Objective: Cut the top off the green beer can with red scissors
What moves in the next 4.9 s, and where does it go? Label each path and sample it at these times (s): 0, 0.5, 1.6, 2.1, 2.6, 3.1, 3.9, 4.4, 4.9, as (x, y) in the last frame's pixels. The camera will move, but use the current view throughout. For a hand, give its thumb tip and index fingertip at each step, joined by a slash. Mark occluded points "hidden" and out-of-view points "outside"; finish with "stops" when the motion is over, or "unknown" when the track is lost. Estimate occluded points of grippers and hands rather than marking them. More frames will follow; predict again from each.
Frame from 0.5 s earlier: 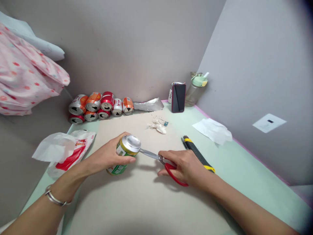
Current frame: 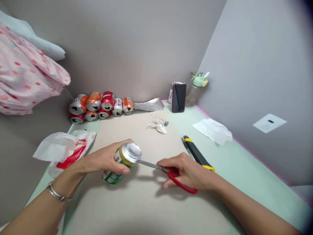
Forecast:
green beer can: (122, 163) (123, 161) (125, 157) (125, 157) (123, 164) (124, 162) (129, 143) (129, 158) (127, 158)
red-handled scissors: (167, 172) (166, 166) (166, 165) (166, 162) (167, 170) (167, 167) (166, 158) (170, 166) (168, 163)
left hand: (131, 173)/(137, 155) (135, 166)/(136, 153) (139, 159)/(135, 148) (140, 158)/(135, 147) (135, 169)/(137, 154) (137, 165)/(136, 152) (139, 150)/(133, 133) (142, 156)/(139, 146) (141, 159)/(137, 148)
right hand: (161, 192)/(167, 179) (159, 179)/(159, 163) (157, 177)/(162, 168) (159, 174)/(161, 160) (162, 191)/(166, 178) (159, 183)/(164, 173) (158, 167)/(162, 158) (165, 179)/(159, 172) (159, 177)/(162, 165)

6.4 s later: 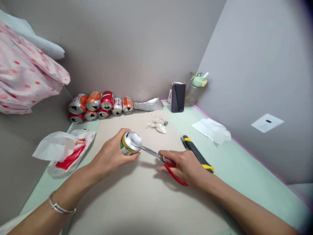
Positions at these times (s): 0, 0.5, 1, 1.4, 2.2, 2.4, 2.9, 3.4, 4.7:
green beer can: (130, 144) (127, 158) (129, 144) (129, 151) (129, 144) (129, 150) (127, 157) (130, 144) (129, 151)
left hand: (139, 152)/(133, 136) (141, 162)/(139, 149) (140, 150)/(132, 135) (141, 154)/(136, 138) (139, 150)/(133, 135) (141, 154)/(136, 139) (140, 160)/(138, 146) (140, 150)/(133, 135) (141, 154)/(136, 140)

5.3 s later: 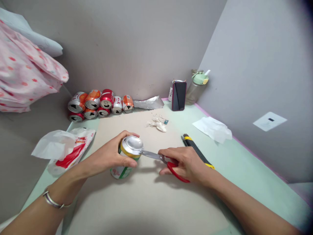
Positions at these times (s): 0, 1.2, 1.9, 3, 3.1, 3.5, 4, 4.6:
green beer can: (127, 157) (125, 159) (127, 154) (125, 162) (126, 160) (130, 143) (126, 159) (127, 156)
red-handled scissors: (166, 161) (165, 164) (166, 162) (167, 167) (167, 164) (164, 159) (166, 164) (166, 165)
left hand: (139, 163)/(138, 139) (138, 165)/(139, 146) (140, 159)/(137, 143) (141, 169)/(140, 150) (140, 165)/(139, 147) (139, 150)/(133, 135) (139, 164)/(138, 147) (140, 162)/(137, 145)
right hand: (159, 174)/(160, 160) (158, 180)/(160, 165) (158, 173)/(162, 163) (160, 184)/(168, 174) (159, 178)/(165, 169) (157, 168)/(163, 160) (158, 178)/(165, 169) (157, 175)/(165, 169)

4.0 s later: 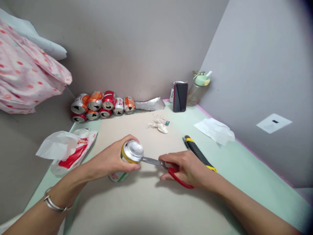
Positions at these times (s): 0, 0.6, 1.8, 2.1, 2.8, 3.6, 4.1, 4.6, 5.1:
green beer can: (127, 160) (128, 158) (132, 148) (130, 166) (131, 154) (129, 163) (132, 146) (130, 159) (132, 151)
red-handled scissors: (167, 166) (167, 167) (167, 161) (171, 172) (167, 162) (167, 167) (166, 162) (167, 164) (167, 166)
left hand: (140, 166)/(140, 149) (141, 163)/(138, 147) (143, 156)/(137, 140) (143, 174)/(144, 153) (145, 155)/(139, 142) (143, 166)/(142, 151) (142, 153)/(135, 139) (145, 160)/(141, 146) (143, 157)/(138, 142)
right hand: (159, 180)/(166, 171) (158, 177)/(166, 171) (161, 174)/(164, 161) (162, 188)/(168, 177) (158, 175)/(163, 163) (159, 179)/(165, 170) (157, 173)/(164, 164) (159, 179)/(162, 162) (158, 177)/(164, 169)

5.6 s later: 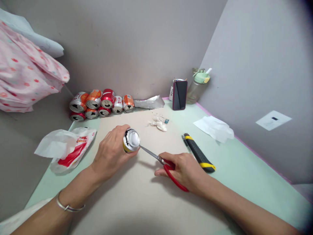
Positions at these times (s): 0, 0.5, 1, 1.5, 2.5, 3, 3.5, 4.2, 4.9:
green beer can: (131, 142) (131, 143) (131, 146) (131, 148) (128, 155) (127, 160) (128, 155) (130, 142) (129, 141)
red-handled scissors: (164, 164) (164, 160) (165, 160) (165, 160) (166, 162) (165, 164) (164, 165) (163, 162) (166, 170)
left hand: (134, 145)/(131, 129) (141, 150)/(135, 134) (143, 152)/(136, 136) (143, 152)/(137, 138) (142, 155)/(137, 143) (144, 161)/(139, 147) (141, 158)/(137, 145) (134, 148)/(130, 131) (135, 145)/(130, 128)
right hand: (153, 171)/(162, 166) (156, 169)/(163, 162) (157, 170)/(161, 160) (157, 169)/(162, 160) (156, 176)/(164, 165) (156, 179)/(162, 168) (155, 178)/(162, 169) (154, 171)/(162, 165) (161, 170)/(156, 185)

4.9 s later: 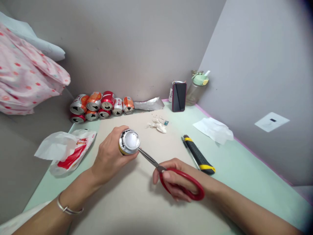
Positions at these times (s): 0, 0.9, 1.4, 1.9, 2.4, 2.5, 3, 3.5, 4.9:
green beer can: (129, 143) (131, 150) (124, 140) (128, 144) (128, 145) (128, 145) (129, 154) (133, 160) (132, 147)
red-handled scissors: (165, 172) (166, 176) (166, 175) (171, 170) (174, 173) (174, 174) (167, 174) (182, 150) (166, 164)
left hand: (134, 147)/(129, 130) (142, 151)/(136, 138) (136, 145)/(126, 127) (138, 150)/(132, 131) (139, 151)/(133, 130) (140, 153)/(133, 131) (140, 152)/(136, 138) (146, 164)/(143, 143) (138, 152)/(131, 139)
right hand: (160, 172)/(155, 187) (153, 190)/(157, 183) (162, 187)/(153, 185) (170, 158)/(160, 189) (171, 158)/(166, 195) (174, 158)/(165, 199) (166, 171)/(156, 191) (172, 148)/(170, 154) (160, 169)/(167, 165)

